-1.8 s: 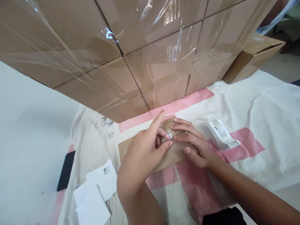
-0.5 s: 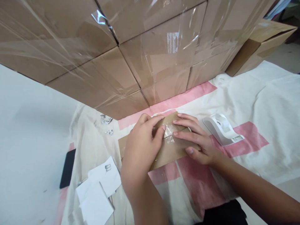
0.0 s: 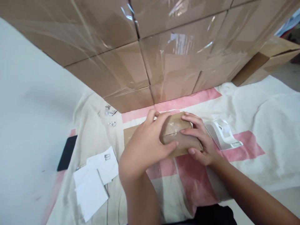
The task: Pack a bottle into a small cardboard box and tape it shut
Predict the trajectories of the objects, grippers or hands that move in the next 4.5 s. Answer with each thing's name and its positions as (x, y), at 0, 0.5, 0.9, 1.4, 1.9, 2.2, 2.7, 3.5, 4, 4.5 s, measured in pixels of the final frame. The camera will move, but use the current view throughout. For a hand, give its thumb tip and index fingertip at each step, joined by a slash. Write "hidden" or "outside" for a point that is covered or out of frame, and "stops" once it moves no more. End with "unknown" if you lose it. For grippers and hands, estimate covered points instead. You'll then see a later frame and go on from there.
small white label with blue border: (107, 157) (107, 157) hidden hidden hidden (112, 169) (147, 193) (159, 193) (161, 195) (160, 191)
left hand: (175, 140)/(175, 116) (123, 180)/(125, 179) (108, 157)/(110, 156) (106, 167)/(110, 166) (112, 166)/(114, 167) (109, 171)/(111, 172) (138, 192)/(123, 183) (153, 197)/(157, 199) (154, 199)/(160, 200) (152, 194)/(158, 192)

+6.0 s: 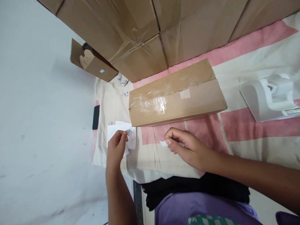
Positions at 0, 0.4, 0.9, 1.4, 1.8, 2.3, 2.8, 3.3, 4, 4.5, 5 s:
small white label with blue border: (164, 143) (164, 140) (158, 148) (164, 166) (167, 162) (164, 150) (163, 153) (162, 155) (163, 158) (163, 160) (164, 158)
left hand: (125, 132)/(126, 140) (123, 130)/(116, 129) (160, 149)/(159, 154) (166, 165)/(161, 164) (165, 161)/(163, 164) (166, 152)/(159, 152) (154, 153)/(164, 162) (158, 160)/(164, 162) (155, 163)/(162, 163) (157, 166)/(161, 165) (158, 163)/(161, 166)
right hand: (166, 139)/(171, 147) (166, 136)/(171, 144) (163, 143)/(165, 149) (168, 167)/(172, 170) (168, 161)/(169, 164) (166, 151)/(166, 152) (168, 156)/(169, 163) (165, 156)/(169, 164) (167, 162)/(171, 166) (167, 163)/(173, 169) (168, 158)/(173, 168)

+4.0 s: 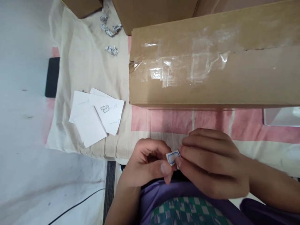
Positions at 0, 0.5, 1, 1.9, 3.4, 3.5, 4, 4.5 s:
small white label with blue border: (173, 157) (174, 161) (175, 158) (173, 150) (173, 145) stops
left hand: (166, 168)/(171, 166) (169, 173)/(172, 169) (168, 167)/(166, 166) (171, 158)/(170, 162) (170, 152)/(170, 159) (170, 151)/(170, 159) (172, 153)/(171, 160) (167, 151)/(168, 159)
right hand: (179, 165)/(182, 169) (181, 167)/(187, 174) (185, 161)/(188, 173) (182, 160)/(178, 169) (187, 155)/(179, 164) (183, 154)/(179, 161) (180, 155)/(179, 157) (180, 148)/(177, 151)

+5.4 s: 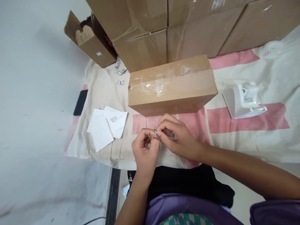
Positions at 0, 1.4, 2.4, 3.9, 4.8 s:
small white label with blue border: (157, 133) (165, 118) (169, 119) (162, 124) (169, 122)
left hand: (155, 134)/(156, 140) (163, 119)/(163, 125) (170, 117)/(166, 125) (157, 127)/(158, 131) (165, 123)/(168, 130)
right hand: (159, 132)/(160, 137) (169, 123)/(173, 124) (172, 120)/(176, 123) (164, 125)/(164, 129) (172, 122)/(169, 127)

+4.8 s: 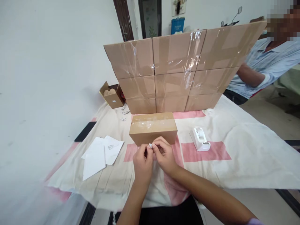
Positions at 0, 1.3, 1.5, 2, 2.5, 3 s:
small white label with blue border: (151, 146) (161, 133) (159, 135) (161, 134) (184, 120) (181, 125)
right hand: (152, 145)/(151, 149) (163, 134)/(162, 139) (163, 135)/(161, 142) (165, 135)/(163, 142) (186, 120)/(185, 124) (183, 126)/(182, 129)

